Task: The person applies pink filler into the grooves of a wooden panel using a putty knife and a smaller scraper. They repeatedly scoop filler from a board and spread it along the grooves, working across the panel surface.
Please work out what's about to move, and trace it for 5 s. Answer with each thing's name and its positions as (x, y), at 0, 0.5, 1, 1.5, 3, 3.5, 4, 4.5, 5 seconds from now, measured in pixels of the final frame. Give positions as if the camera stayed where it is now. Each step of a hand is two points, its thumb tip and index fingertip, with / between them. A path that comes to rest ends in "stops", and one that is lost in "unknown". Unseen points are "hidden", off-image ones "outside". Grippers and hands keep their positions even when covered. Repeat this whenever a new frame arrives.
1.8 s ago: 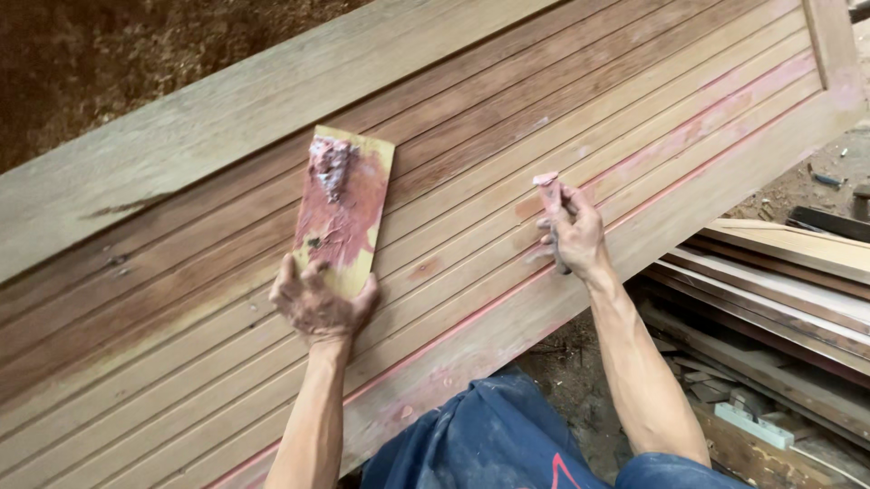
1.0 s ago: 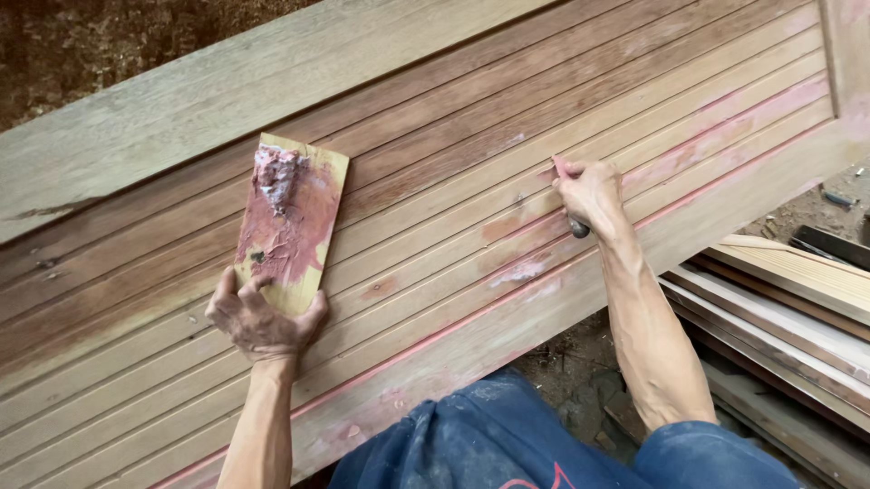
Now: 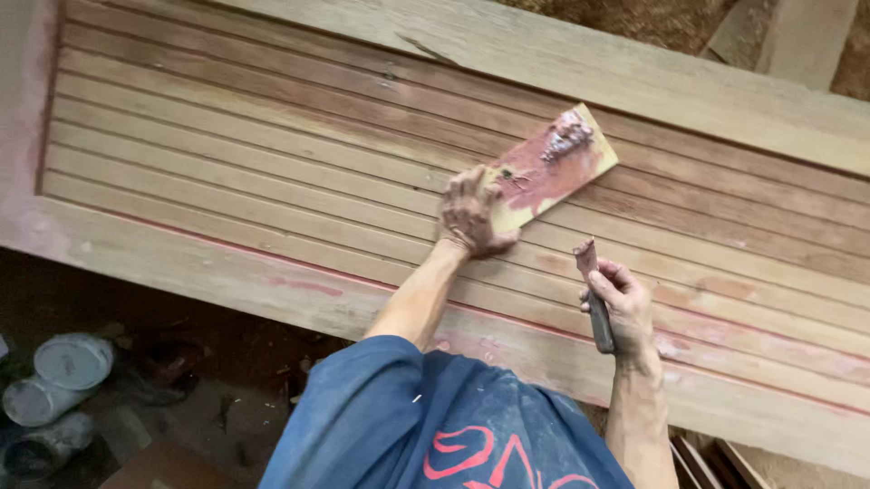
yellow mixing board with pink filler: (546, 168) (425, 139) (361, 125) (358, 124) (360, 132) (357, 125) (357, 120) (354, 127) (351, 132)
putty knife with dark handle: (595, 292) (542, 297) (491, 253) (483, 259) (474, 269) (468, 290) (385, 265) (481, 291) (418, 271)
left hand: (509, 229)/(495, 189) (416, 203)/(374, 164) (342, 189)/(312, 159) (341, 189)/(308, 157) (341, 191)/(310, 159) (342, 189)/(309, 157) (341, 188)/(307, 158) (339, 191)/(306, 159) (335, 195)/(301, 163)
right hand: (595, 277)/(593, 265) (551, 277)/(547, 263) (476, 253)/(488, 231) (479, 245)/(490, 234) (463, 264)/(475, 249) (471, 268)/(506, 238) (390, 238)/(440, 221) (478, 267)/(494, 244) (413, 253)/(419, 230)

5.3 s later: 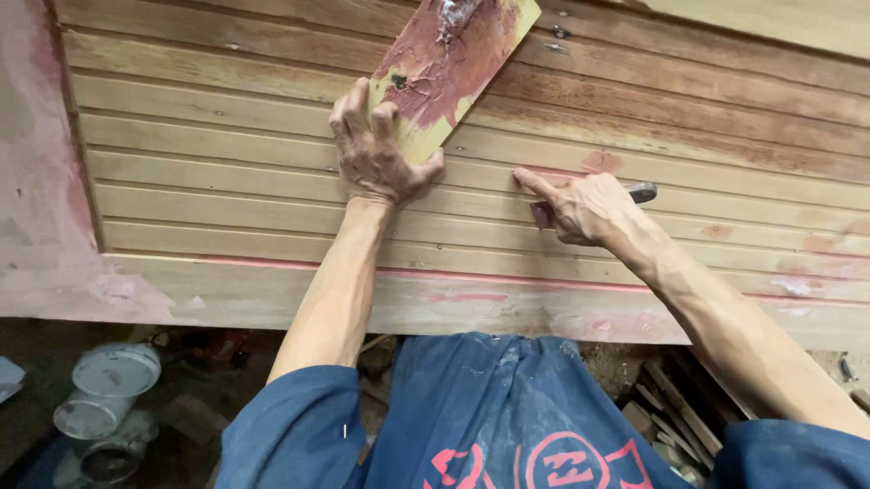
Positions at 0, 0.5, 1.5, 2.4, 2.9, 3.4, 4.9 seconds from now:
yellow mixing board with pink filler: (449, 61) (467, 66) (443, 58) (451, 51) (454, 46) (442, 56) (420, 54)
putty knife with dark handle: (578, 208) (687, 214) (516, 248) (588, 74) (586, 81) (482, 74) (553, 99)
left hand: (429, 148)/(394, 112) (441, 154)/(410, 120) (433, 141)/(395, 107) (429, 138)/(396, 91) (432, 139)/(398, 90) (421, 145)/(387, 95) (421, 137)/(379, 101)
right hand: (557, 214)/(521, 171) (659, 222)/(623, 194) (514, 240)/(514, 197) (574, 80)/(589, 48) (577, 81)/(584, 65) (477, 91)/(476, 59) (546, 84)/(552, 68)

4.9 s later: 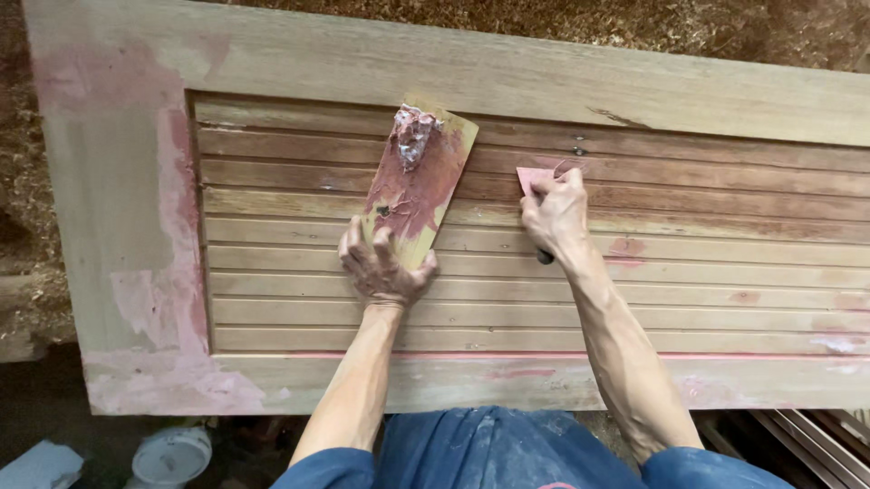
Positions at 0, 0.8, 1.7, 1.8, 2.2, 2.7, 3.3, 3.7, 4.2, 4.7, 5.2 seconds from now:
putty knife with dark handle: (538, 202) (626, 201) (600, 161) (593, 163) (582, 177) (559, 169) (651, 157) (572, 173) (530, 174) (598, 193) (603, 199)
right hand: (530, 191)/(534, 177) (615, 200)/(624, 182) (587, 167)/(598, 140) (579, 171)/(591, 149) (569, 169)/(580, 158) (550, 179)/(550, 157) (642, 165)/(641, 141) (555, 174)/(572, 151) (527, 156)/(536, 149) (586, 194)/(596, 170) (600, 190)/(600, 174)

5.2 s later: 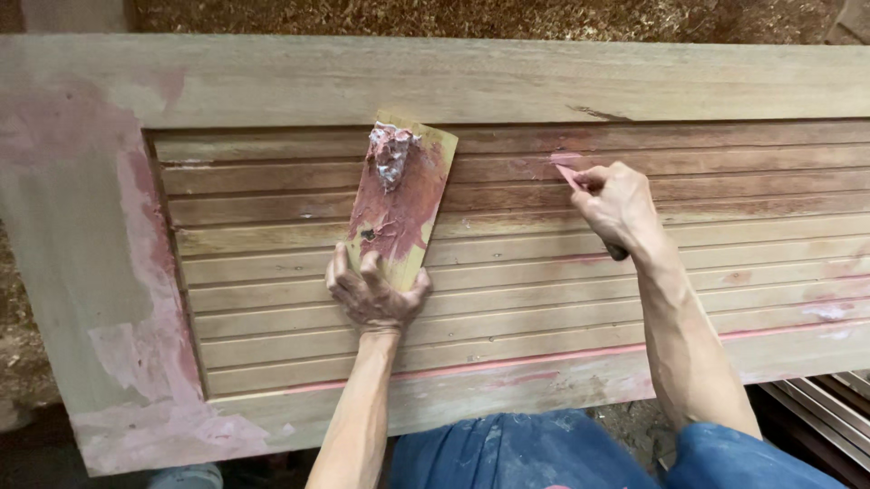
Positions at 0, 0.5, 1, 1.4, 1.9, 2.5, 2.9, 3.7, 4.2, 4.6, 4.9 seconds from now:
yellow mixing board with pink filler: (400, 200) (394, 205) (401, 212) (416, 213) (408, 208) (410, 209) (413, 206) (325, 223) (260, 239) (247, 235) (249, 240)
putty knife with dark handle: (585, 200) (540, 206) (515, 237) (549, 233) (595, 207) (497, 215) (581, 217) (535, 208) (422, 193) (404, 197) (297, 220)
left hand: (414, 265)/(372, 252) (413, 272)/(371, 255) (420, 277)/(379, 261) (420, 277)/(384, 259) (420, 273)/(380, 257) (420, 275)/(381, 258) (423, 277)/(384, 259) (364, 282)/(310, 287) (307, 290)/(252, 299) (295, 290)/(238, 297) (293, 292)/(236, 298)
right hand: (581, 191)/(579, 175) (545, 165)/(585, 152) (523, 218)/(515, 176) (538, 216)/(574, 169) (587, 197)/(604, 167) (495, 206)/(505, 189) (576, 209)/(583, 188) (522, 206)/(527, 181) (408, 200)/(412, 173) (393, 197)/(396, 181) (308, 234)/(295, 222)

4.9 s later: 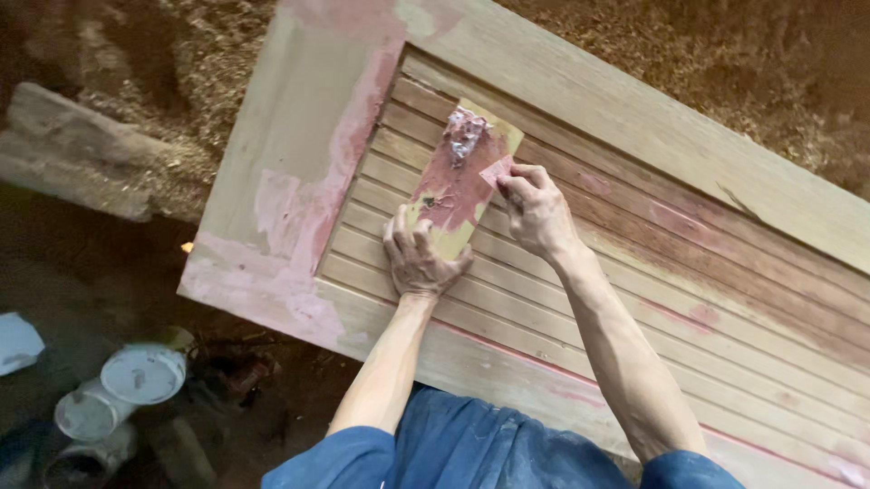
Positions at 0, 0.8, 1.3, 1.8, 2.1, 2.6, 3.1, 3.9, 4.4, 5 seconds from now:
yellow mixing board with pink filler: (459, 178) (466, 185) (480, 188) stops
putty knife with dark handle: (506, 181) (491, 211) (606, 241) (607, 250) (596, 253) (597, 247) (579, 251) (632, 256) (606, 243) (591, 236)
left hand: (463, 240)/(427, 220) (468, 245)/(433, 226) (466, 250)/(440, 220) (466, 252)/(439, 222) (467, 254)/(440, 223) (466, 257)/(440, 225) (468, 257)/(441, 226) (469, 261)/(445, 232) (465, 258)/(438, 225) (464, 257)/(440, 225)
right hand: (507, 197)/(503, 182) (482, 213)/(478, 202) (589, 243)/(606, 227) (597, 245)/(605, 231) (589, 248)/(591, 230) (588, 239)/(597, 225) (572, 237)/(578, 221) (624, 266)/(629, 237) (614, 231)/(616, 231) (573, 239)/(588, 220)

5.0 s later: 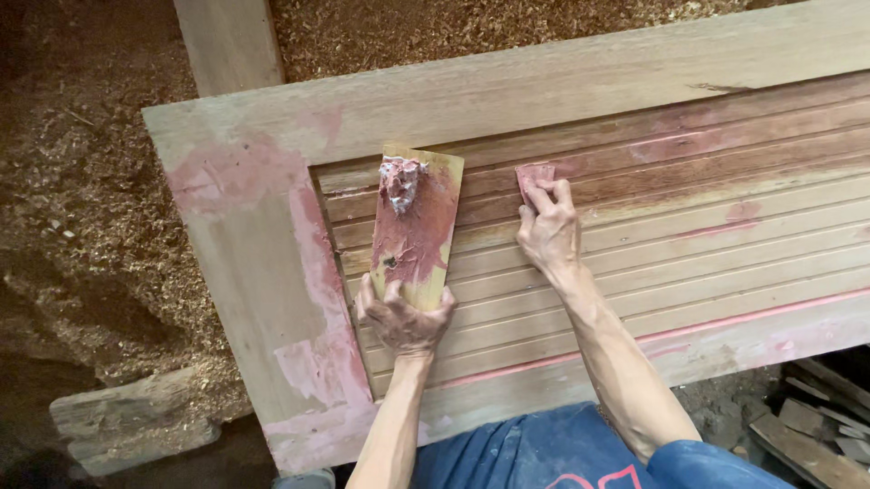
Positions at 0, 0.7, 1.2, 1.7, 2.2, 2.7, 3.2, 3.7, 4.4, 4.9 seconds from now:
yellow mixing board with pink filler: (415, 227) (414, 226) (416, 224) (416, 228) (420, 228) (418, 227) (420, 225) (400, 218) (417, 213) (421, 208)
putty knife with dark handle: (540, 196) (543, 198) (516, 201) (614, 176) (575, 205) (585, 201) (521, 213) (538, 141) (530, 112) (551, 123)
left hand: (439, 286)/(396, 279) (441, 287)/(396, 280) (442, 287)/(397, 280) (441, 289)/(399, 282) (442, 288)/(399, 281) (441, 287)/(397, 282) (439, 286)/(395, 281) (434, 273)/(389, 274) (454, 274)/(407, 273) (454, 270)/(409, 268)
right hand: (525, 208)/(527, 183) (531, 205)/(532, 181) (530, 229)/(498, 200) (616, 194)/(585, 181) (566, 200)/(571, 177) (584, 191)/(587, 171) (512, 203)/(513, 183) (544, 156)/(508, 168) (548, 147)/(521, 159) (547, 149)/(525, 154)

